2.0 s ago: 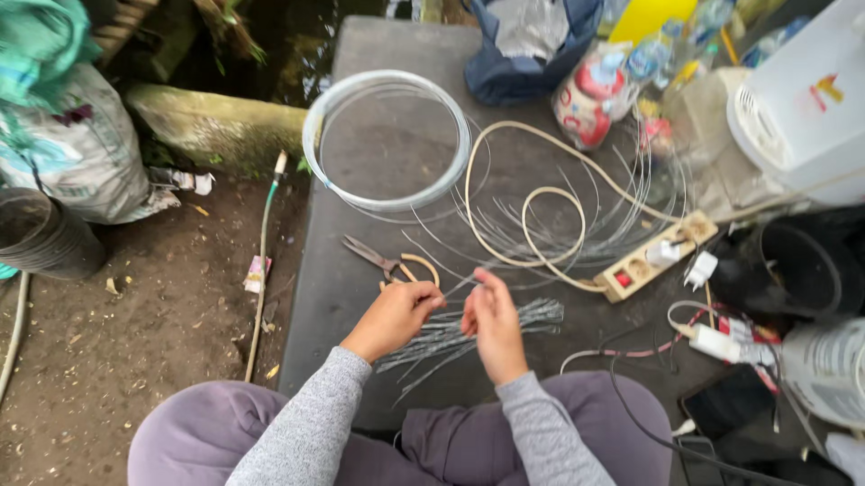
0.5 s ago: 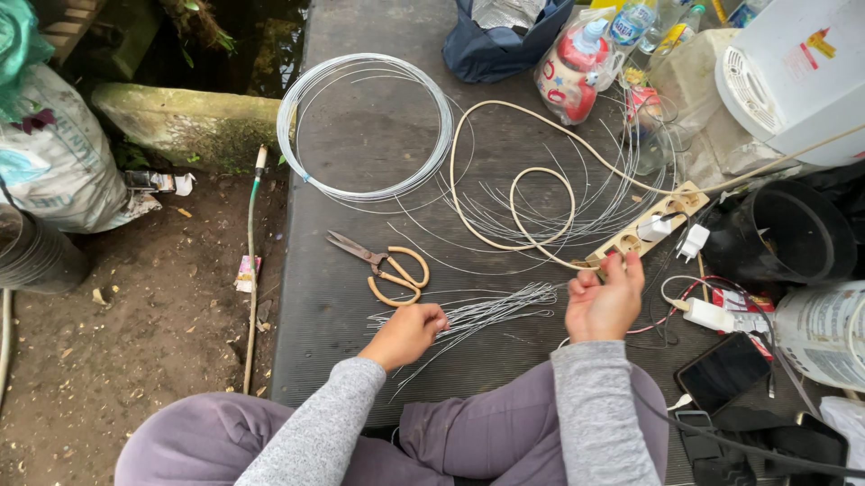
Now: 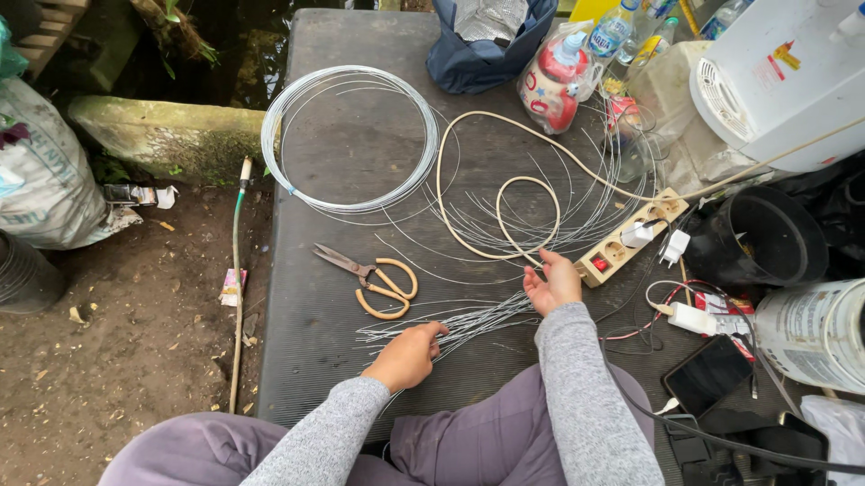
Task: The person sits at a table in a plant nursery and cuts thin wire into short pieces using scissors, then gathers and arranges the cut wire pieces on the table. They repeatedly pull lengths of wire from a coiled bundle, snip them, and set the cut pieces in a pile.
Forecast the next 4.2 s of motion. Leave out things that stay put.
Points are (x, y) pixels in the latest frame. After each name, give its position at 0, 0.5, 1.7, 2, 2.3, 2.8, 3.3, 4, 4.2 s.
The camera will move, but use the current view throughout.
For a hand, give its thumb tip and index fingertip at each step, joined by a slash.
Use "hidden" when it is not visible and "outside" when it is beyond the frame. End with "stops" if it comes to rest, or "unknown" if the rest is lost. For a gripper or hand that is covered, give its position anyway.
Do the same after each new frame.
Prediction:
thin wire piece: hidden (566, 270) (543, 305) (517, 268) (460, 367) (434, 454) (441, 431) (471, 475) (501, 322)
left hand: (437, 349)/(453, 325) (430, 397)/(451, 371) (335, 399)/(306, 348) (190, 443)/outside (124, 464)/outside (202, 450)/(244, 411) (261, 438)/(290, 392) outside/(380, 426) outside/(392, 437)
right hand: (543, 245)/(545, 251) (564, 276)/(561, 266) (515, 369)/(506, 354) (573, 391)/(560, 374) (586, 410)/(572, 395) (619, 372)/(602, 355) (616, 356)/(604, 340) (534, 379)/(514, 354) (504, 393)/(486, 370)

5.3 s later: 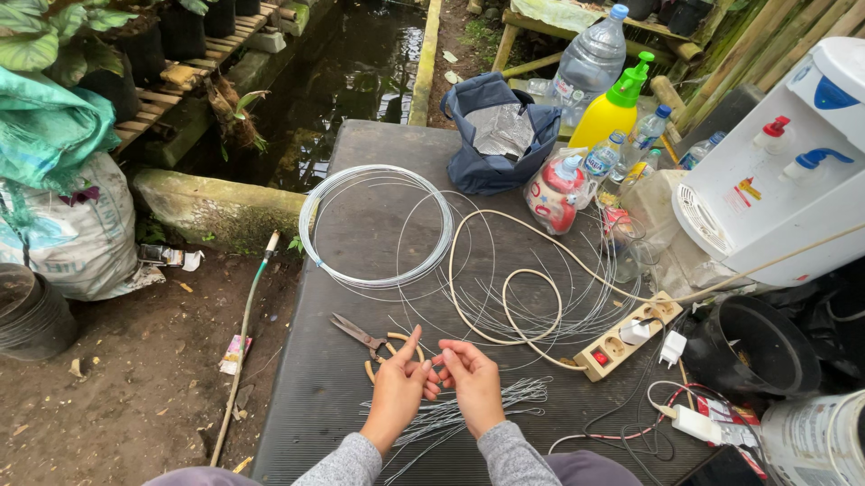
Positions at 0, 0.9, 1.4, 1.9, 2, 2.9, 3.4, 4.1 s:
thin wire piece: (446, 270) (450, 272) (447, 280) (440, 283) (440, 284) (437, 284) (438, 285) (437, 298)
left hand: (435, 359)/(421, 318) (431, 349)/(428, 312) (436, 356)/(437, 321) (434, 359)/(442, 330) (433, 360)/(441, 331) (429, 358)/(439, 325) (429, 361)/(428, 330) (432, 338)/(440, 340)
right hand: (446, 353)/(439, 343) (438, 343)/(432, 339) (434, 347)/(428, 348) (432, 349)/(425, 358) (432, 350)/(426, 358) (433, 342)/(424, 351) (425, 348)/(426, 356) (440, 331)/(438, 338)

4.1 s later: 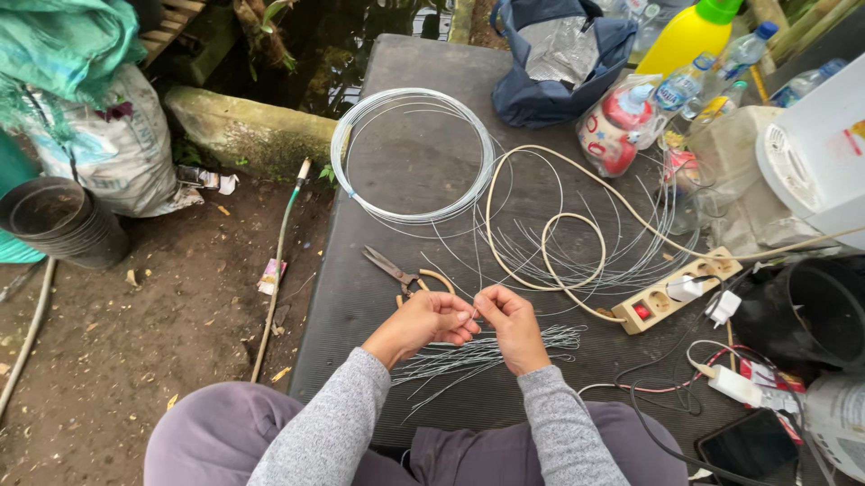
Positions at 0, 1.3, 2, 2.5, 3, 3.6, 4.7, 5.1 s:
thin wire piece: (480, 263) (479, 254) (464, 207) (481, 178) (491, 170) (417, 177) (404, 186) (410, 187)
left hand: (472, 310)/(481, 312) (471, 299)/(480, 298) (467, 267)/(473, 264) (475, 251)/(478, 249) (470, 230)/(471, 245) (449, 224)/(447, 223) (423, 212)/(431, 220) (430, 216)/(425, 227)
right hand: (480, 299)/(478, 307) (478, 287)/(476, 293) (477, 255)/(467, 259) (482, 241)/(478, 248) (481, 235)/(478, 240) (442, 258)/(442, 264) (433, 273)/(440, 279) (425, 267)/(419, 275)

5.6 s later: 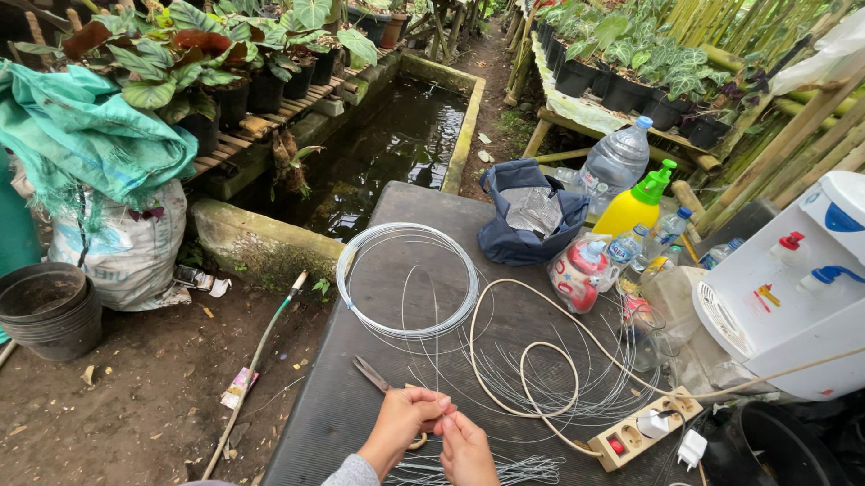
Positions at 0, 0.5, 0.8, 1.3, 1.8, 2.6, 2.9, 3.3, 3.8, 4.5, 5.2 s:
thin wire piece: (430, 351) (437, 363) (442, 380) (427, 379) (416, 379) (395, 394) (394, 389) (426, 377) (416, 371) (412, 376) (368, 399)
left hand: (456, 389)/(459, 392) (457, 382)/(458, 393) (457, 403)/(467, 402) (440, 386)/(446, 387) (434, 387)/(439, 385) (441, 379)/(437, 413) (404, 358)/(436, 397) (461, 416)/(472, 410) (446, 398)/(460, 385) (429, 365)/(447, 445) (339, 297)/(348, 360)
right hand: (444, 409)/(436, 424) (447, 432)/(442, 447) (457, 461)/(452, 478) (459, 475)/outside (458, 475)/outside (456, 471)/outside (438, 485)/outside (468, 457)/(460, 476) (456, 464)/(448, 481) outside outside

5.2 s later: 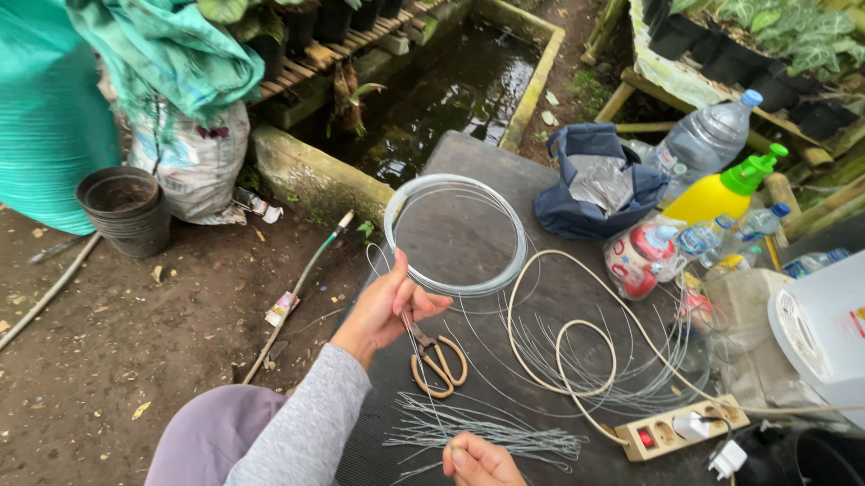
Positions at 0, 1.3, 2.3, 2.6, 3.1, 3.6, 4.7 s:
thin wire piece: (408, 337) (419, 331) (442, 313) (432, 315) (433, 314) (443, 311) (422, 330)
left hand: (395, 238)/(396, 298) (407, 258)/(421, 275) (450, 296)/(466, 314) (440, 288)/(452, 307) (441, 289)/(453, 305) (453, 304)/(463, 317) (409, 239)/(428, 244)
right hand: (455, 454)/(450, 469) (452, 422)/(450, 437) (469, 401)/(463, 414) (469, 400)/(462, 411) (470, 401)/(463, 409) (471, 400)/(463, 410) (449, 428)/(446, 442)

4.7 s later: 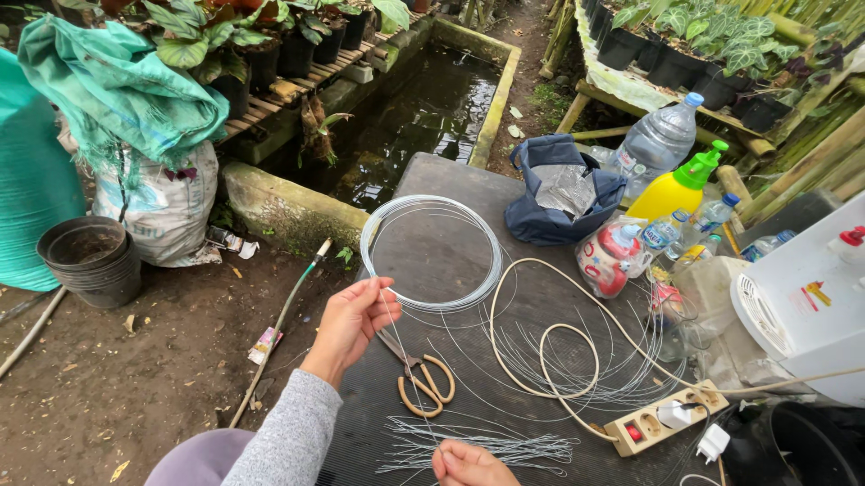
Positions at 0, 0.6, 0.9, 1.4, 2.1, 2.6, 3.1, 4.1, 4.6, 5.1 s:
thin wire piece: (404, 356) (409, 354) (423, 328) (436, 322) (433, 318) (477, 360) (505, 397) (480, 412) (465, 428) hidden
left hand: (381, 265)/(401, 268) (388, 277)/(404, 282) (434, 312)/(446, 320) (452, 329)/(462, 340) (448, 324)/(456, 336) (471, 367)/(473, 375) (478, 397)/(480, 401) (451, 409)/(458, 411) (448, 431)/(453, 433) (451, 438)/(479, 424)
right hand: (442, 455)/(441, 471) (444, 432)/(439, 447) (457, 420)/(450, 433) (467, 411)/(457, 423) (448, 417)/(440, 430) (476, 394)/(480, 374) (573, 391)/(549, 387) (563, 405)/(550, 410) (599, 409)/(612, 408) (520, 390)/(529, 390)

